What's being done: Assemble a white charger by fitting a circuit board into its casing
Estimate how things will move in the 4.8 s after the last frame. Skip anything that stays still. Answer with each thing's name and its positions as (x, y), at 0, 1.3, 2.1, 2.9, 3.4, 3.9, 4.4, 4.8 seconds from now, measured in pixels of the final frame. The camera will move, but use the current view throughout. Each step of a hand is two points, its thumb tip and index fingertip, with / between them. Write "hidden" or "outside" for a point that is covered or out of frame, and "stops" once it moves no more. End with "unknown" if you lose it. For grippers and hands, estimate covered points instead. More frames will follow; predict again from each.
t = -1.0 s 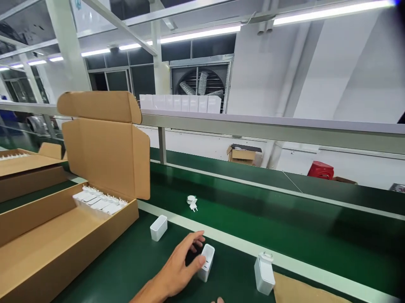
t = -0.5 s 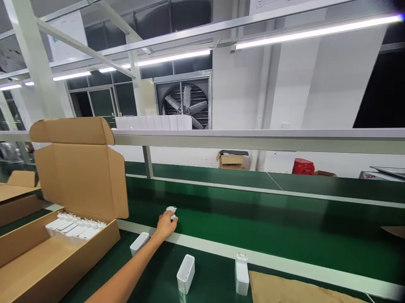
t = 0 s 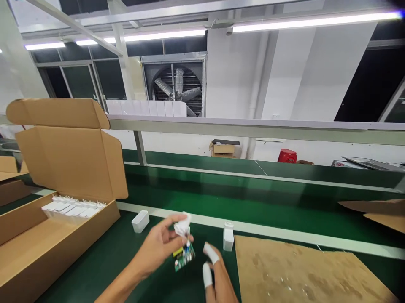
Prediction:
white charger casing: (185, 219) (179, 242) (183, 258) stops
circuit board with white plug cap: (184, 247) (186, 277) (189, 262) stops
left hand: (188, 238)/(188, 220) (182, 258)/(186, 230) (185, 266)/(194, 239) (188, 267)/(195, 241) stops
right hand: (210, 267)/(206, 246) (204, 287)/(193, 260) (209, 276)/(201, 252) stops

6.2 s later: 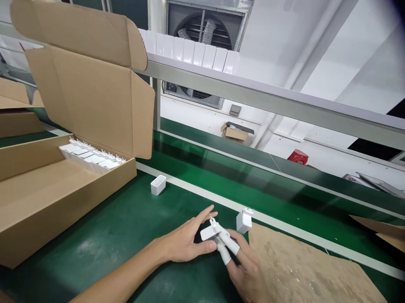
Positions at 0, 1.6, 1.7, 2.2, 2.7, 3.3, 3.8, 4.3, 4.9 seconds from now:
white charger casing: (214, 238) (217, 238) (219, 238) (217, 235) (218, 235) (223, 239) (222, 238) (221, 244) (219, 248)
circuit board with white plug cap: (212, 231) (217, 227) (219, 227) (217, 227) (228, 217) (225, 220) (228, 221) (218, 237) (219, 242)
left hand: (214, 247)/(214, 205) (228, 249)/(232, 206) (226, 247)/(230, 208) (213, 241)/(212, 224) (216, 251)/(221, 214) (223, 253)/(227, 223) (222, 254)/(226, 224) (222, 242)/(230, 229) (223, 258)/(227, 252)
right hand: (229, 248)/(223, 235) (226, 249)/(219, 233) (226, 250)/(219, 234) (230, 251)/(220, 236) (231, 237)/(224, 228) (232, 237)/(218, 234) (232, 237)/(222, 230) (219, 252)/(232, 223) (214, 258)/(225, 224)

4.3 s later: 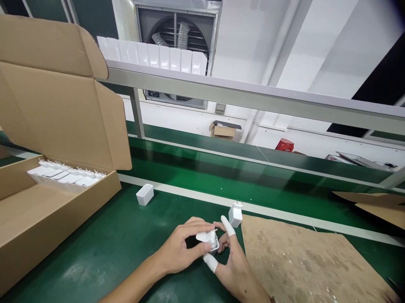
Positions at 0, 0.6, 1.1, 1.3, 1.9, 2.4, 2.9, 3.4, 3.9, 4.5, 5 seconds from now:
white charger casing: (211, 244) (209, 248) (210, 247) (211, 248) (209, 246) (208, 241) (228, 211) (230, 209) (228, 212) stops
circuit board with white plug cap: (208, 237) (208, 242) (213, 241) (212, 241) (211, 238) (210, 236) (229, 204) stops
left hand: (210, 242)/(217, 228) (211, 258)/(216, 251) (214, 254)/(213, 250) (217, 253)/(218, 250) (216, 251)/(211, 247) (214, 252)/(210, 242) (235, 214)/(229, 207) (239, 215)/(232, 205) (230, 215)/(227, 203) (233, 230)/(228, 208) (232, 230)/(228, 207)
right hand: (211, 252)/(222, 221) (206, 259)/(216, 223) (210, 263)/(216, 222) (209, 259)/(218, 222) (208, 261)/(219, 220) (208, 267)/(218, 217) (243, 225)/(242, 207) (240, 227)/(240, 206) (247, 227)/(246, 206) (240, 227)/(238, 211) (247, 225)/(243, 209)

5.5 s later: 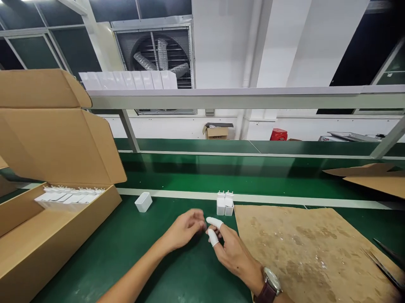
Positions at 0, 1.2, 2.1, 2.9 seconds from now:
left hand: (204, 219)/(204, 213) (192, 212)/(197, 229) (197, 220)/(200, 220) (198, 218)/(203, 219)
right hand: (215, 231)/(208, 219) (204, 257)/(185, 240) (205, 248)/(191, 236) (200, 249)/(196, 236)

